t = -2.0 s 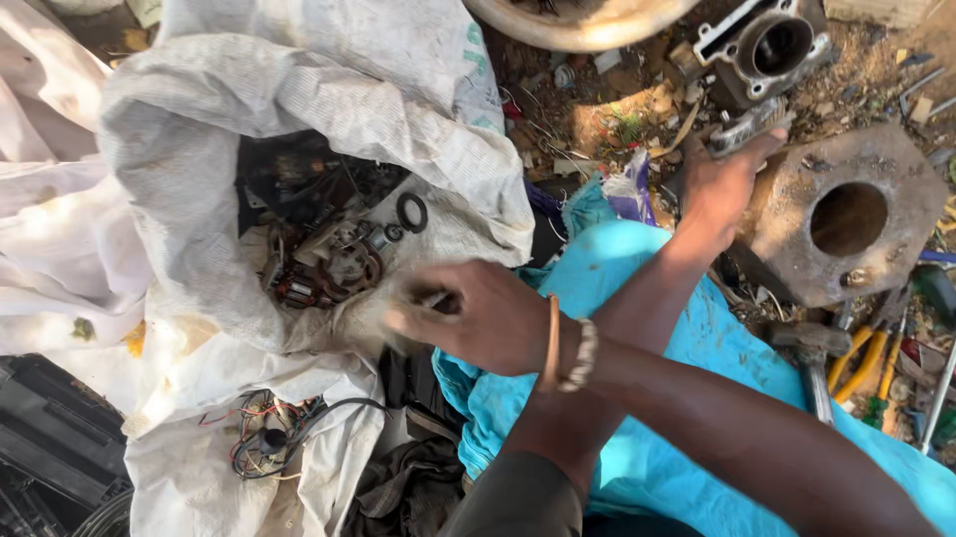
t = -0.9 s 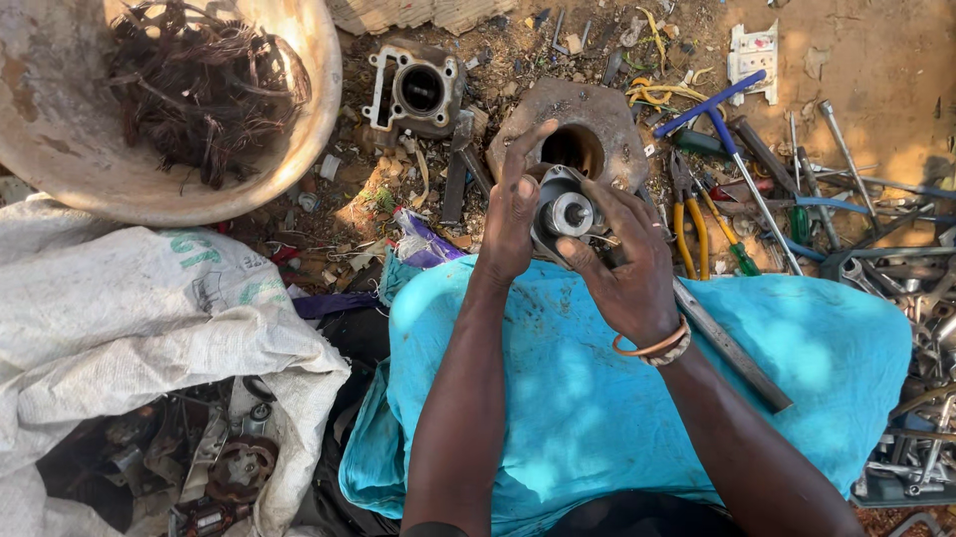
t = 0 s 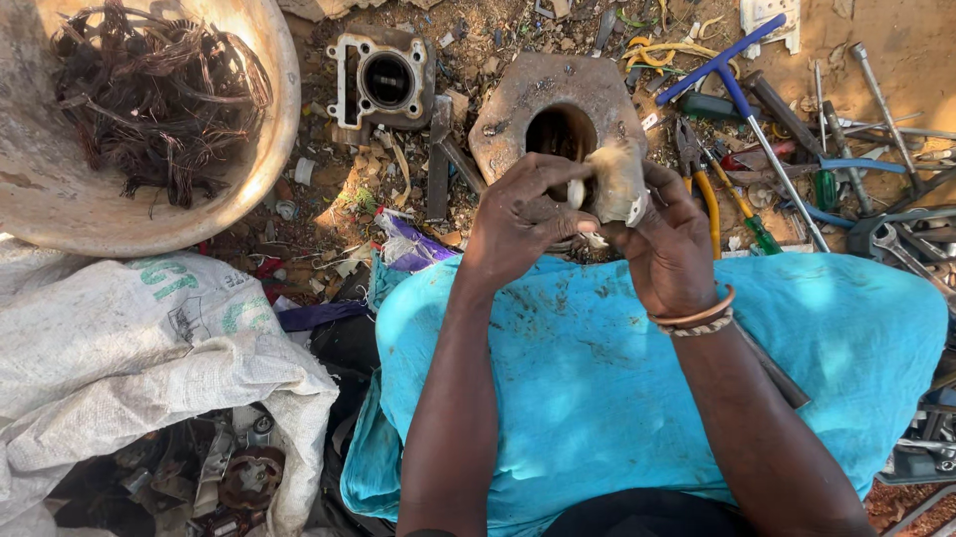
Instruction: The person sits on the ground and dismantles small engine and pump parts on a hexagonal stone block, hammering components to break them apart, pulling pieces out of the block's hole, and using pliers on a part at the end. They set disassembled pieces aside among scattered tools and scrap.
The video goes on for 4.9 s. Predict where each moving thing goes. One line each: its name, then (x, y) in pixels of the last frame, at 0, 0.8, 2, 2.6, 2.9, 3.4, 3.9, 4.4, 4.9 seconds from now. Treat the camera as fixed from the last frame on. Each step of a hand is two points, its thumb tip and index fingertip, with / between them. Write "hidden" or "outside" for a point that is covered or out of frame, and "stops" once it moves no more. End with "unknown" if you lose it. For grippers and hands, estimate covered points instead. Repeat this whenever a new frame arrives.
grey metal motor end cover: (617, 182) (595, 203) (635, 206) (570, 143) (561, 150) (559, 159) (566, 166) (544, 135) (568, 165)
cylindrical metal rotor with shaft: hidden (603, 226) hidden hidden hidden hidden hidden (575, 157) (583, 189)
steel-handled hammer: (768, 365) (768, 365) (768, 365) (690, 290) (686, 301) (778, 209) (683, 224) (685, 321) (635, 336)
small white round cap: (575, 192) hidden (527, 19) stops
left hand: (596, 225)/(589, 167) (575, 173)/(570, 199) (659, 254)/(631, 156) (599, 180)/(555, 100) (583, 196)/(539, 110) (575, 205)/(537, 128) (581, 205)/(544, 128) (552, 152)/(536, 110) (559, 181)/(571, 139)
right hand: (637, 199)/(637, 162) (599, 240)/(628, 190) (629, 240)/(647, 190) (670, 311)/(689, 270) (663, 281)/(658, 282) (738, 263)/(783, 193) (664, 273)/(691, 192) (673, 300)/(660, 277) (608, 188)/(590, 183)

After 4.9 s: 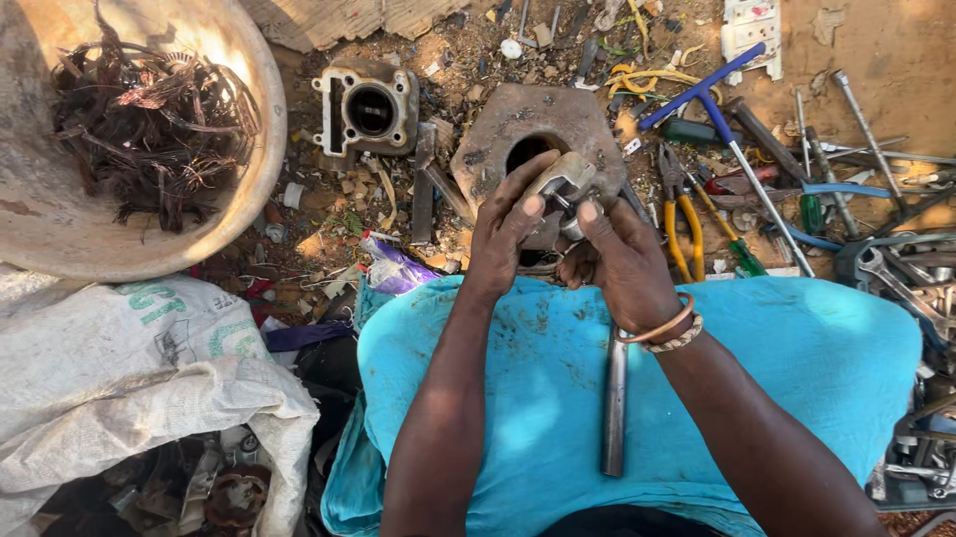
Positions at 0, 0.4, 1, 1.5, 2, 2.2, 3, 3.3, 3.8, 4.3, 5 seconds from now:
grey metal motor end cover: (550, 191) (462, 153) (438, 189) (441, 207) (543, 194) (567, 203) (610, 226) stops
cylindrical metal rotor with shaft: (572, 209) (623, 250) (391, 373) (113, 521) stops
steel-handled hammer: (615, 373) (615, 373) (615, 373) (615, 373) (632, 354) (650, 350) (645, 345) (643, 348) (643, 350) (652, 347) outside
steel chisel punch: (448, 189) (448, 189) (448, 189) (448, 189) (448, 189) (448, 189) (421, 180) (416, 168) (510, 170) (576, 184) (614, 172)
left hand: (540, 207)/(554, 164) (418, 157)/(495, 137) (458, 137)/(512, 117) (498, 161)/(514, 128) (576, 209)/(514, 122) (574, 233)/(525, 139) (422, 178)/(412, 180) (430, 175)/(405, 173) (505, 179)/(500, 155) (571, 198)/(559, 153) (587, 193)/(599, 155)
right hand: (588, 214)/(572, 208) (610, 263)/(622, 239) (539, 392)/(568, 301) (607, 412)/(615, 376) (623, 406)/(619, 362) (647, 396)/(647, 332) (625, 316)/(613, 314) (617, 319)/(610, 318) (617, 322)/(607, 317) (635, 312)/(612, 314) outside/(931, 345)

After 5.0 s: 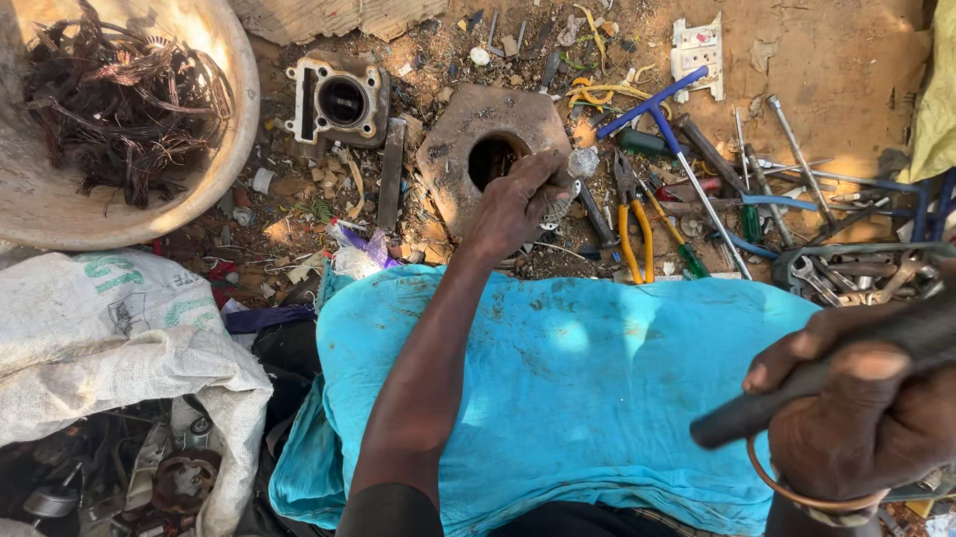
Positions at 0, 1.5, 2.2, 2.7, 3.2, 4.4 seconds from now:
grey metal motor end cover: (550, 197) (550, 197) (556, 172) (550, 183) (549, 206) (549, 206)
steel-handled hammer: (851, 362) (724, 302) (587, 343) stops
steel chisel punch: (568, 170) (509, 154) (492, 174) (493, 185) (512, 168) (556, 175)
left hand: (548, 195)/(559, 159) (528, 169)/(506, 139) (537, 200)/(525, 158) (515, 182)/(516, 192) (530, 177)/(524, 160) (574, 197)/(585, 162)
right hand: (856, 346)/(828, 324) (701, 314)/(700, 292) (575, 314)/(559, 315) stops

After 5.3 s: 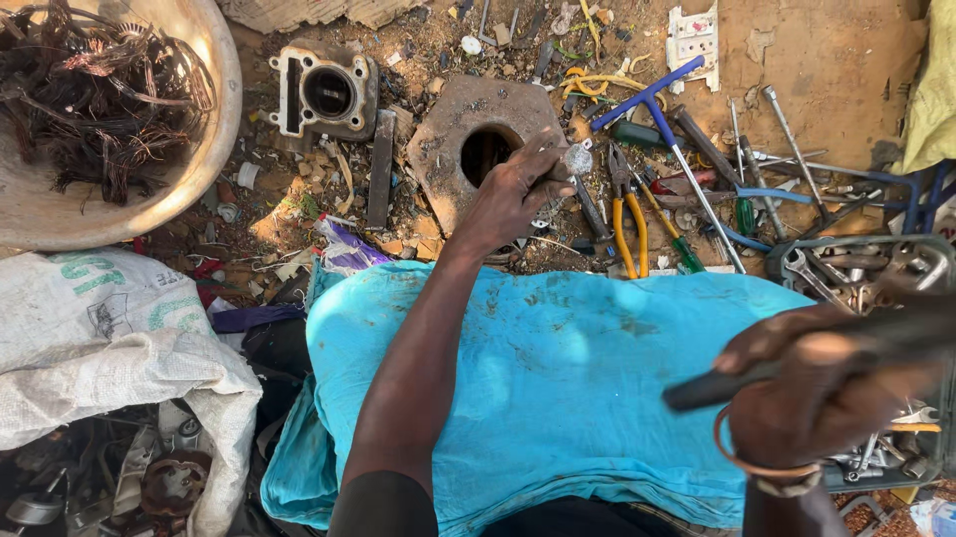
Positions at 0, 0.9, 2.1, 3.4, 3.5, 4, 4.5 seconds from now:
steel-handled hammer: (822, 355) (707, 270) (780, 315) (849, 359) (919, 334) (911, 321) (689, 273)
steel chisel punch: (565, 167) (531, 154) (572, 170) (562, 165) (565, 163) (567, 170) (521, 141)
left hand: (566, 191)/(569, 151) (540, 177)/(527, 154) (573, 192)/(573, 159) (573, 187)/(564, 152) (573, 189)/(566, 157) (573, 194)/(568, 161) (544, 158)/(545, 136)
right hand: (816, 335)/(815, 320) (686, 288)/(688, 244) (788, 265)/(786, 236) (853, 283)/(852, 266) outside outside/(941, 269) (670, 290)/(660, 290)

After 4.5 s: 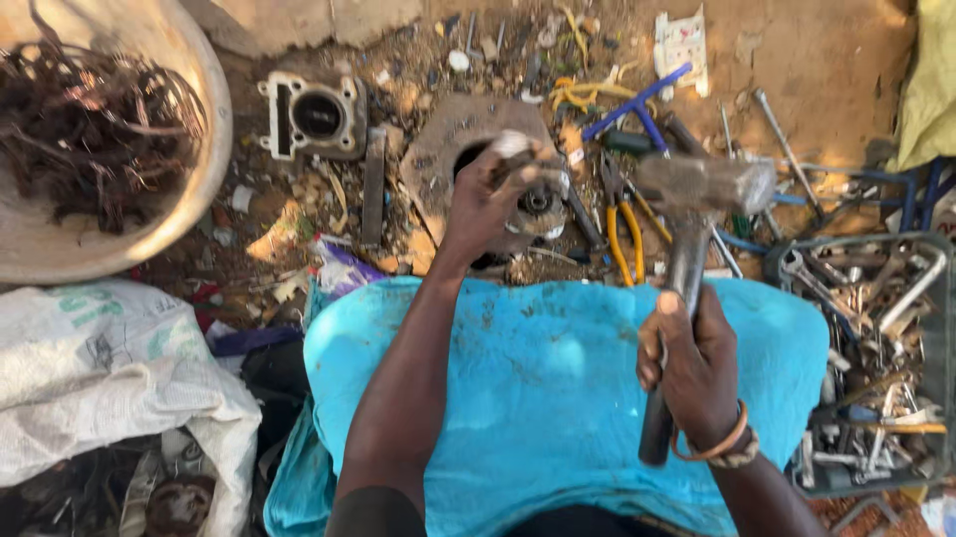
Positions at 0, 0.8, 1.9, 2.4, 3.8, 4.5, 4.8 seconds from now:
grey metal motor end cover: (538, 203) (536, 188) (640, 230) hidden hidden hidden hidden
steel-handled hammer: (683, 283) (579, 362) stops
steel chisel punch: (511, 155) hidden hidden hidden (386, 258) stops
broken metal fragment with bearing: hidden hidden (535, 202) (535, 202) (535, 202) (578, 264) (563, 266)
left hand: (536, 171)/(536, 148) (549, 222)/(519, 156) (395, 149)/(422, 151) (380, 143)/(412, 145) (473, 164)/(525, 175) unknown
right hand: (665, 300)/(655, 300) (586, 326)/(591, 313) (707, 200)/(655, 172) (462, 184)/(414, 116) (546, 223)/(563, 182) (578, 286)/(586, 252) (602, 275)/(556, 268)

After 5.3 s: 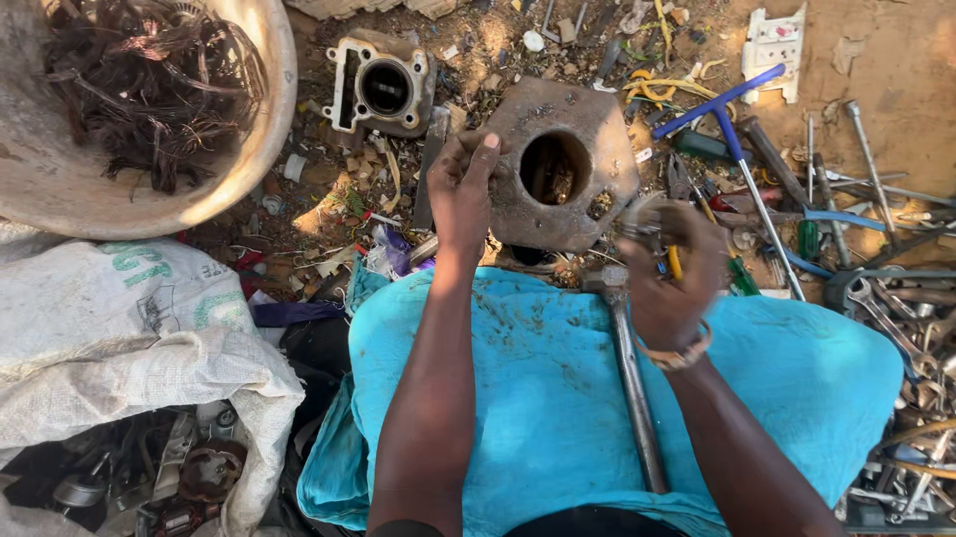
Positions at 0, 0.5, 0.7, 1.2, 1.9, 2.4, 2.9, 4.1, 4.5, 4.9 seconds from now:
broken metal fragment with bearing: (645, 227) (600, 232) (605, 231) (602, 246) (616, 251) (620, 246) (627, 241) (623, 238) (668, 235) (614, 225)
left hand: (493, 142)/(498, 143) (553, 199)/(558, 180) (551, 205)/(561, 186) (571, 202)/(565, 200) (506, 261)/(475, 256) (493, 259)/(479, 254) (514, 251)/(507, 246) (294, 188)/(293, 167) (453, 178)/(450, 169) (443, 175)/(439, 168)
right hand: (611, 245)/(653, 210) (594, 253)/(625, 214) (596, 253)/(624, 216) (617, 265)/(613, 234) (627, 268)/(628, 236) (629, 263)/(632, 230) (636, 256)/(636, 221) (635, 247)/(632, 221) (680, 240)/(683, 217) (645, 238)/(655, 220)

